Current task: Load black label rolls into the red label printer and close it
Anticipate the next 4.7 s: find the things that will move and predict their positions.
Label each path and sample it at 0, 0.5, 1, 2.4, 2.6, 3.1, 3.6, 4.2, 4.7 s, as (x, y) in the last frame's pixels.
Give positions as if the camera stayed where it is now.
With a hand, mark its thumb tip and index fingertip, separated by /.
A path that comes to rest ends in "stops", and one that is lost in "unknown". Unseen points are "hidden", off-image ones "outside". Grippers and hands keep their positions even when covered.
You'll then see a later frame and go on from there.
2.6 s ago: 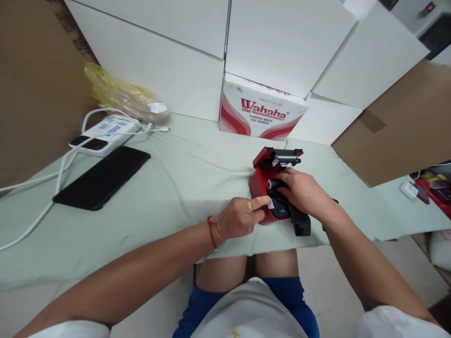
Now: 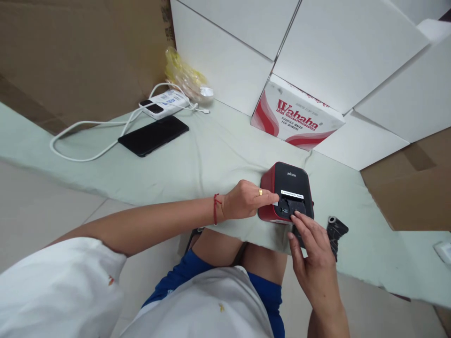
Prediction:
black label roll with smooth tail: (297, 208) (293, 204) (294, 203) (322, 212) stops
black label roll with crinkled tail: (337, 226) (337, 226) (337, 226) (337, 226) (337, 226) (355, 243) (287, 184) stops
left hand: (262, 198)/(279, 201) (267, 209)/(278, 209) (265, 206)/(261, 214) (259, 201)/(262, 209) stops
right hand: (292, 235)/(290, 215) (295, 234)/(290, 216) (296, 232)/(290, 216) (347, 221)/(344, 221) (353, 225)/(353, 224) (357, 246)/(348, 238) (294, 190)/(285, 178) (285, 190)/(277, 184) (294, 236)/(287, 215)

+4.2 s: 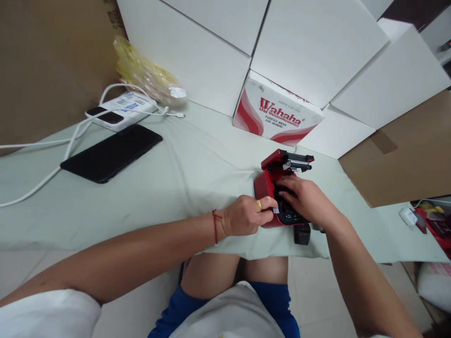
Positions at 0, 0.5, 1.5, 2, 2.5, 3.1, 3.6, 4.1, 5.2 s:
red label printer: (280, 190) (280, 190) (289, 200) (292, 198) (285, 193) (279, 189) stops
black label roll with crinkled tail: (281, 190) (285, 190) (300, 214) (301, 212) (289, 190) (299, 186) (331, 206) (327, 206) (327, 206)
black label roll with glossy tail: (304, 230) (304, 230) (304, 230) (304, 230) (304, 230) (304, 230) (304, 230) (309, 200) (282, 183)
left hand: (260, 213)/(263, 220) (262, 212)/(266, 221) (279, 194)/(287, 191) (262, 211)/(283, 218) unknown
right hand: (283, 193)/(273, 188) (301, 241)/(293, 222) (301, 243)/(297, 222) (304, 242)/(299, 223) (312, 225)/(302, 211) (303, 194)/(296, 184) (333, 212)/(329, 207) (303, 199)/(297, 194) (286, 185)/(279, 177)

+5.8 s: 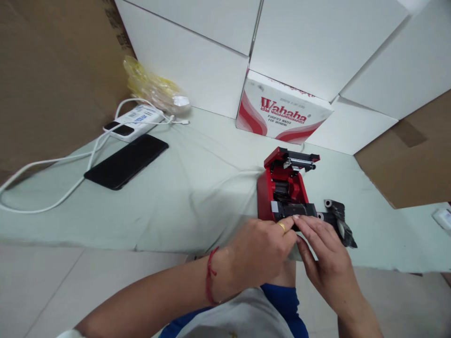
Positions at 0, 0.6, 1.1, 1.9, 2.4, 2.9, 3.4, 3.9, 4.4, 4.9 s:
red label printer: (284, 189) (285, 191) (286, 194) (288, 195) (289, 200) (284, 190) stops
black label roll with glossy tail: (281, 188) (293, 193) (291, 194) (302, 214) (301, 220) (282, 193) (286, 188) (342, 207) (317, 205) (317, 205)
left hand: (282, 242)/(289, 243) (262, 160)/(284, 144) (264, 165)/(287, 156) (266, 191)/(280, 195) (255, 214)/(264, 221) (259, 217)/(262, 224) (254, 195)/(257, 201) (256, 181)/(251, 186) (248, 186)/(258, 182) (247, 196)/(252, 204)
right hand: (301, 240)/(292, 220) (297, 244)/(292, 220) (295, 240)/(291, 216) (295, 242)/(291, 218) (294, 246)/(291, 221) (304, 207)/(294, 201) (286, 192)/(283, 184) (347, 210)/(340, 205) (353, 198)/(348, 199) (342, 214)/(334, 207)

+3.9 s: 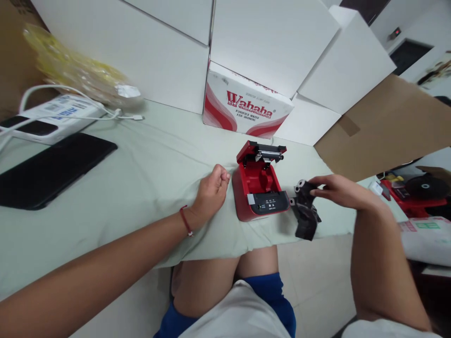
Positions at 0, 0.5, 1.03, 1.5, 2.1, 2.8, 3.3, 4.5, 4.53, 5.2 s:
black label roll with crinkled tail: (300, 192) (300, 192) (305, 194) (267, 179) (254, 174) (259, 182) (269, 182) (266, 181) (266, 181) (278, 199)
black label roll with glossy tail: (307, 188) (288, 190) stops
left hand: (230, 176)/(225, 182) (222, 182)/(233, 177) (223, 192)/(229, 199) (225, 193)/(229, 200) (228, 197)/(230, 203) (243, 179)/(256, 182) (253, 182)/(257, 186) (235, 171)/(259, 155) (234, 171)/(259, 157) (236, 193)/(257, 190)
right hand: (312, 191)/(307, 188) (316, 181)/(313, 183) (309, 196)/(303, 192) (275, 185)/(265, 176) (261, 178)/(252, 166) (272, 223)/(262, 205) (275, 222)/(266, 206) (278, 227)/(271, 208) stops

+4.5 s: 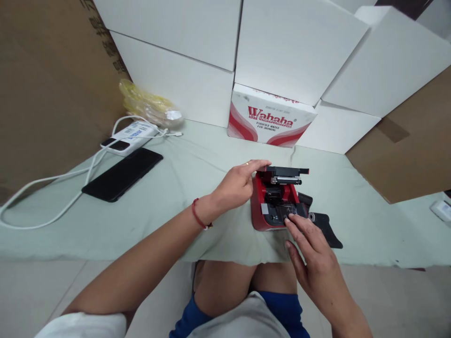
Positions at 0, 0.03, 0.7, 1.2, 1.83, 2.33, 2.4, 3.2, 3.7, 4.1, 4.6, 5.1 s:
black label roll with smooth tail: (319, 222) (319, 222) (319, 222) (319, 222) (319, 222) (319, 222) (319, 222) (318, 223) (274, 203) (260, 192) (258, 189) (235, 190)
black label roll with crinkled tail: (273, 194) (273, 194) (284, 214) (281, 214) (273, 192) (341, 203) (350, 205) (333, 216) stops
left hand: (248, 181)/(272, 166) (248, 181)/(272, 168) (248, 203)/(269, 201) (249, 209)/(264, 213) (244, 208)/(252, 200) (246, 194)/(243, 197) (247, 192)/(246, 192) (234, 204)/(238, 212) (234, 206)/(238, 214) (237, 209)/(239, 217) stops
right hand: (291, 243)/(283, 221) (291, 243)/(283, 221) (291, 242)/(282, 221) (291, 242)/(281, 220) (277, 193)/(271, 187) unknown

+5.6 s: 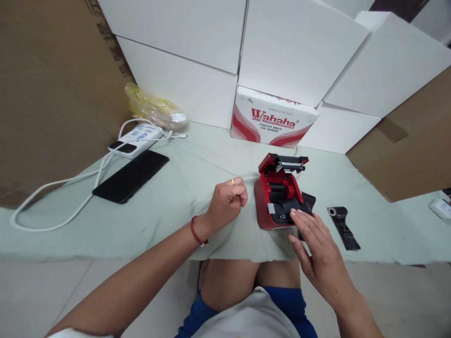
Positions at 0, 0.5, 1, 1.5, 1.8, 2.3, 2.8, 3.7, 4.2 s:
black label roll with smooth tail: (278, 192) (278, 196) (281, 203) (291, 216) (290, 214) (279, 197) (277, 193) (318, 191) (315, 192)
black label roll with glossy tail: (309, 201) (309, 201) (309, 201) (309, 201) (309, 201) (309, 201) (309, 201) (309, 201) (326, 223)
left hand: (235, 199)/(241, 209) (270, 150)/(275, 144) (272, 176)/(282, 179) (270, 204)/(273, 208) (253, 217)/(263, 227) (261, 218)/(263, 224) (247, 194)/(240, 202) (241, 199)/(242, 204) (242, 201)/(245, 206)
right hand: (292, 240)/(287, 216) (300, 233)/(291, 216) (299, 237)/(289, 221) (298, 234)/(289, 220) (300, 233)/(290, 219) (301, 216)/(293, 206) (284, 196)/(275, 191) (318, 192)/(313, 189) (331, 222)/(320, 218)

